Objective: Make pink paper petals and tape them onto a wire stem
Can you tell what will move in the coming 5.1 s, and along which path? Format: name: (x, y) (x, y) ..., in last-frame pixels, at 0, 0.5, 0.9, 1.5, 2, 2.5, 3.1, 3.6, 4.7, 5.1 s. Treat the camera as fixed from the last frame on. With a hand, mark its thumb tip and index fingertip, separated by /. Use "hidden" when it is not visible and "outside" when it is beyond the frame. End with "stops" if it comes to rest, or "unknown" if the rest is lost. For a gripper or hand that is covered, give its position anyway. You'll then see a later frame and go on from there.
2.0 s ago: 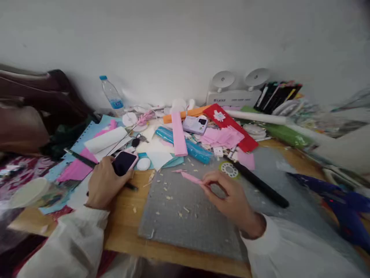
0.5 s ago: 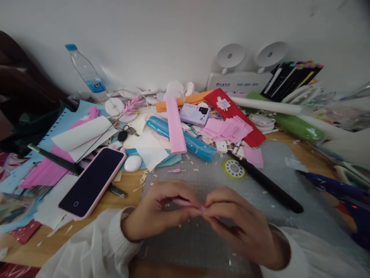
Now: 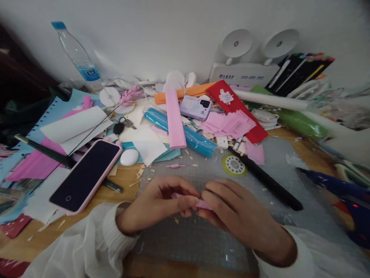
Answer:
twisted pink paper petal: (195, 202) (196, 200) (198, 203) (194, 191) (195, 201) (191, 197) (191, 202) (203, 210) (200, 205) (197, 204)
left hand: (199, 202)/(200, 201) (200, 203)/(203, 201) (198, 207)/(207, 206) (194, 192)/(198, 180) (199, 193)/(195, 217) (201, 199)/(198, 214) (188, 176)/(200, 220) (204, 212)/(202, 221) (198, 211)/(200, 206) (202, 209)/(198, 222)
right hand: (201, 208)/(199, 200) (206, 206)/(205, 212) (207, 203)/(210, 221) (211, 197)/(204, 206) (211, 209)/(198, 202) (207, 203)/(204, 215) (213, 205)/(201, 207) (213, 207)/(204, 219) (201, 199)/(217, 223) (207, 211)/(198, 204)

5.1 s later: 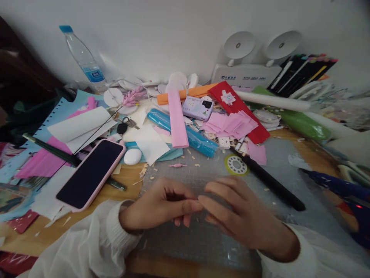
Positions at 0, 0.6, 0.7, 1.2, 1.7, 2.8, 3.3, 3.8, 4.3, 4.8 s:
twisted pink paper petal: (199, 202) (203, 208) (200, 204) (196, 192) (204, 206) (201, 199) (201, 189) (203, 194) stops
left hand: (205, 206)/(201, 219) (204, 211)/(201, 222) (202, 209)/(201, 211) (187, 172)/(198, 199) (206, 204)/(201, 220) (191, 204)/(199, 195) (191, 196)/(199, 188) (195, 198)/(198, 193) (197, 198)/(201, 200) (193, 199)/(200, 198)
right hand: (210, 209)/(201, 202) (206, 212)/(208, 223) (207, 207)/(209, 223) (211, 200)/(209, 207) (210, 206)/(205, 212) (208, 188)/(213, 212) (204, 189)/(204, 196) (203, 194)/(204, 196) (206, 200)/(203, 197) (205, 198)/(204, 200)

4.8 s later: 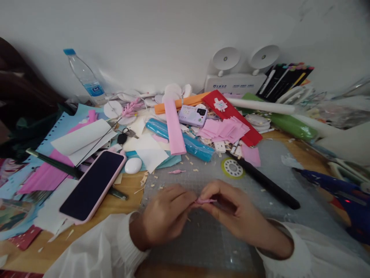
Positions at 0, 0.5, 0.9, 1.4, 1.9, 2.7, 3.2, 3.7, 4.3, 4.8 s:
twisted pink paper petal: (202, 201) (201, 197) (204, 196) (200, 194) (203, 202) (201, 199) (201, 208) (199, 207) (187, 181) (174, 180)
left hand: (193, 204)/(200, 203) (192, 201)/(198, 201) (193, 200)/(196, 202) (196, 197)/(197, 205) (202, 204)/(198, 223) (200, 201)/(196, 218) (198, 193)/(200, 232) (199, 198)/(198, 219) (191, 186)/(189, 197) (180, 160)/(178, 146)
right hand: (204, 203)/(203, 204) (199, 214)/(196, 188) (200, 198)/(204, 207) (200, 215)/(195, 190) (209, 209)/(203, 212) (203, 199)/(205, 202) (217, 221)/(199, 221) (213, 210)/(204, 208) (210, 193)/(204, 195) (204, 219)/(214, 230)

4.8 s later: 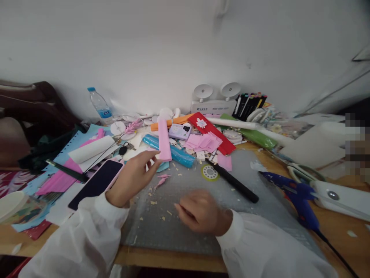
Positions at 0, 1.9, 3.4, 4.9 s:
small pink paper square: hidden (185, 195) (186, 187) (186, 187)
white tissue paper: (146, 154) (144, 158) (171, 197) (99, 184)
left hand: (162, 161)/(162, 153) (147, 168)/(150, 169) (167, 193)/(166, 196) (90, 163)/(89, 165)
right hand: (178, 206)/(187, 216) (184, 194)/(196, 204) (184, 208)/(186, 200) (155, 267)/outside

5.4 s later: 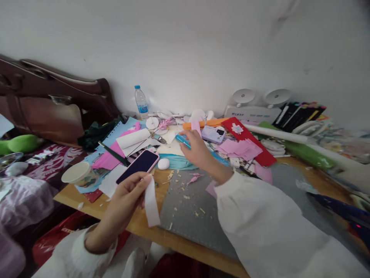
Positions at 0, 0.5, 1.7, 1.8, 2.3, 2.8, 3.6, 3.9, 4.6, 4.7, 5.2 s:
white tissue paper: (151, 202) (217, 189) (217, 199) (217, 199) (219, 196) (216, 198) (216, 195) (215, 193) (214, 187) (214, 187) (213, 190)
left hand: (153, 176)/(154, 181) (216, 167)/(214, 173) (216, 190)/(216, 196) (215, 190)/(216, 196) (216, 184)/(218, 194) (219, 195)/(216, 195) (220, 191)/(217, 203) (217, 187)/(217, 195) (212, 181)/(215, 183) (213, 182)/(216, 183) (217, 185)/(218, 187)
right hand: (181, 145)/(178, 138) (216, 185)/(217, 187) (227, 192)/(219, 190) (227, 192)/(220, 190) (228, 190)/(217, 190) (220, 189)/(219, 188) (221, 185)/(223, 187) (220, 192)/(219, 190) (222, 195)/(214, 188) (222, 196)/(212, 188) (217, 187)/(220, 190)

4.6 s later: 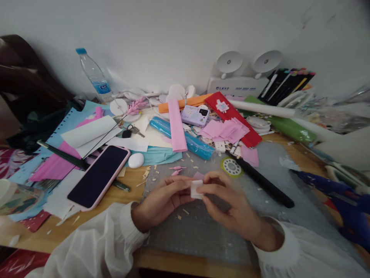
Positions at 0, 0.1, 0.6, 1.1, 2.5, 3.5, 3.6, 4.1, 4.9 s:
white tissue paper: (197, 189) (196, 189) (196, 194) (199, 194) (202, 192) (201, 197) (200, 197) (201, 194) (201, 193)
left hand: (193, 183)/(198, 183) (195, 185)/(199, 183) (200, 187)/(202, 188) (199, 191)/(200, 189) (202, 197)/(202, 196) (199, 196)/(202, 195) (198, 194)/(201, 193) (199, 197)/(198, 194) (197, 197)/(203, 200)
right hand: (207, 197)/(196, 194) (206, 198)/(194, 193) (200, 190)/(204, 192) (202, 191)/(204, 193) (203, 194)/(203, 193) (205, 195)/(206, 197) (206, 196)/(205, 200) (204, 198)/(203, 193) (207, 201)/(202, 205)

